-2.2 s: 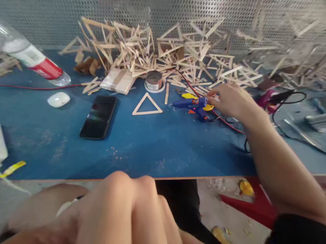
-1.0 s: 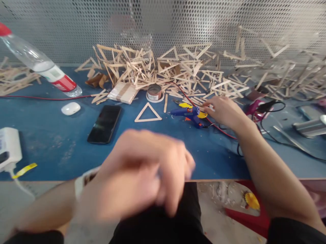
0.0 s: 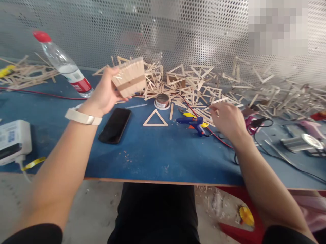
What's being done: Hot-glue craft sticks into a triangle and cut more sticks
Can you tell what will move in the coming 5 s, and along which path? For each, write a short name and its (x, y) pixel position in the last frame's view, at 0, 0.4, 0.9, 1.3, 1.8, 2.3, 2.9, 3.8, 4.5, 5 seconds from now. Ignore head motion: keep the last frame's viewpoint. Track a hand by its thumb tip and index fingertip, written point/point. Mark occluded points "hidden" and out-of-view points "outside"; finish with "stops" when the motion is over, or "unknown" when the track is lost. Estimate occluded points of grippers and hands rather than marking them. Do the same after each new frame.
bundle of wooden craft sticks: (130, 78) (172, 106) (174, 117) (173, 119) (170, 125) (177, 118) (173, 114) (176, 117) stops
clear plastic wrapper: (130, 76) (173, 103) (174, 115) (173, 117) (170, 125) (177, 118) (173, 114) (176, 117) stops
left hand: (122, 69)/(135, 75) (155, 98)/(174, 104) (170, 118)/(171, 101) (165, 110)/(171, 100) (167, 123)/(171, 116) (165, 118)/(174, 108) (164, 113)/(171, 106) (161, 114)/(172, 108) (160, 114)/(174, 109) (161, 114)/(170, 108)
right hand: (211, 109)/(206, 108) (178, 106)/(180, 92) (178, 116)/(183, 108) (181, 115)/(181, 109) (176, 123)/(174, 119) (187, 117)/(198, 108) (193, 112)/(192, 107) (198, 108)/(192, 108) (192, 115)/(187, 113) (192, 113)/(187, 112)

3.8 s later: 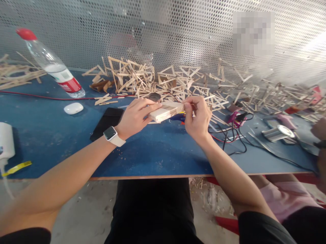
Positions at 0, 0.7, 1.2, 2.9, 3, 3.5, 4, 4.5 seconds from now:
bundle of wooden craft sticks: (166, 112) (165, 113) (165, 112) (173, 119) (174, 119) (175, 128) (178, 127) (177, 124)
clear plastic wrapper: (166, 112) (165, 113) (165, 112) (176, 116) (175, 116) (176, 125) (180, 124) (178, 121)
left hand: (153, 112)/(163, 105) (152, 112)/(164, 106) (153, 111)/(162, 105) (161, 119)/(172, 122) (160, 119)/(174, 124) (165, 125)/(173, 127) (164, 129)/(178, 135) (162, 125)/(175, 130)
right hand: (186, 104)/(182, 104) (182, 111)/(177, 108) (181, 109)/(177, 108) (183, 98)/(185, 106) (186, 96)/(187, 105) (181, 103)/(181, 108) (184, 98)/(186, 105) (192, 101)/(185, 107)

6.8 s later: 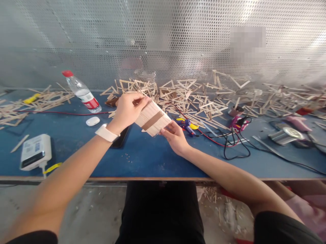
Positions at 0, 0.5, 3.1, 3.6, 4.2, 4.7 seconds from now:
bundle of wooden craft sticks: (153, 119) (157, 116) (142, 123) (135, 117) (94, 98) (108, 100)
bundle of wooden craft sticks: hidden hidden (155, 130) (155, 132) (130, 112) (129, 111)
clear plastic wrapper: (152, 115) (155, 112) (100, 89) stops
brown paper band: hidden hidden (155, 130) (134, 117) (95, 100) (109, 100)
left hand: (149, 98)/(148, 105) (145, 106)/(142, 111) (147, 115)/(146, 120) (131, 108)/(132, 113) (92, 96)/(93, 95) (101, 99)/(102, 96)
right hand: (162, 125)/(159, 121) (165, 123)/(161, 118) (159, 128)/(158, 124) (156, 128)/(158, 128) (129, 108)/(135, 105) (124, 98)/(125, 102)

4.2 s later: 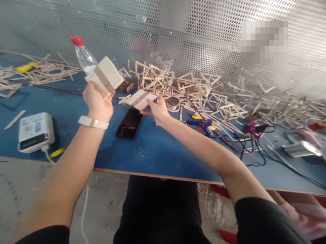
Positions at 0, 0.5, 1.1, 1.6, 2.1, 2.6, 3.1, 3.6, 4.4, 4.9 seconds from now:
bundle of wooden craft sticks: (104, 77) (124, 82) (188, 108) (183, 110) (182, 110) (183, 114) (179, 117) (168, 130) (163, 134) (163, 134)
bundle of wooden craft sticks: (141, 100) (141, 99) (125, 96) stops
brown paper band: (104, 79) (124, 82) (183, 105) (178, 107) (175, 105) (177, 117) (166, 107) (163, 111) (161, 100) (161, 102)
left hand: (102, 75)/(102, 74) (116, 79)/(115, 76) (177, 118)/(179, 114) (174, 119)/(175, 118) (172, 121)/(174, 115) (171, 117)/(178, 118) (162, 102)/(165, 105) (161, 106)/(161, 106) (152, 94)/(151, 96) (155, 95)/(156, 96)
right hand: (143, 96)/(150, 93) (143, 83)/(141, 87) (188, 105)/(183, 107) (179, 116)/(179, 111) (172, 123)/(175, 115) (174, 119)/(174, 116) (176, 116)/(175, 116) (172, 118)/(170, 117) (171, 106)/(172, 101) (153, 109)/(154, 99)

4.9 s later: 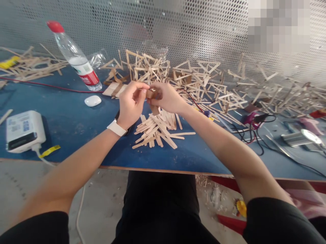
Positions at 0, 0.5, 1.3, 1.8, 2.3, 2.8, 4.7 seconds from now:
bundle of wooden craft sticks: (157, 129) (158, 127) (154, 127) (155, 129) (154, 129) (149, 129) (145, 130)
brown paper band: (153, 94) (158, 80) (167, 57) stops
craft stick triangle: hidden hidden (166, 111) (166, 111) (166, 111) (159, 109) (161, 115)
left hand: (145, 86)/(147, 88) (153, 135)/(163, 109) (164, 137)/(162, 113) (163, 139)/(164, 122) (163, 138)/(161, 123) (156, 132)/(154, 114) (151, 128)/(153, 120)

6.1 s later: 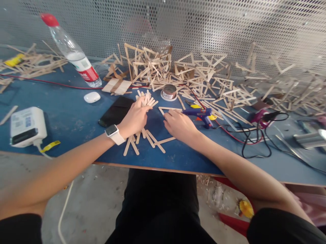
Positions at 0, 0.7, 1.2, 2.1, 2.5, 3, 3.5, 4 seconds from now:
bundle of wooden craft sticks: (143, 115) (141, 109) (141, 109) (144, 108) (147, 100) (143, 101) (143, 102) (136, 109)
left hand: (144, 114)/(152, 110) (140, 134)/(142, 124) (137, 148)/(148, 141) (137, 124)/(138, 118) (142, 109)/(141, 101) (143, 101)/(140, 94) (127, 105)/(123, 104) (116, 110)/(126, 79)
right hand: (163, 123)/(164, 121) (158, 144)/(158, 138) (164, 149)/(158, 152) (155, 116)/(152, 118) (143, 117)/(149, 105) (140, 115)/(141, 107) (140, 133)/(136, 135) (135, 101)/(132, 99)

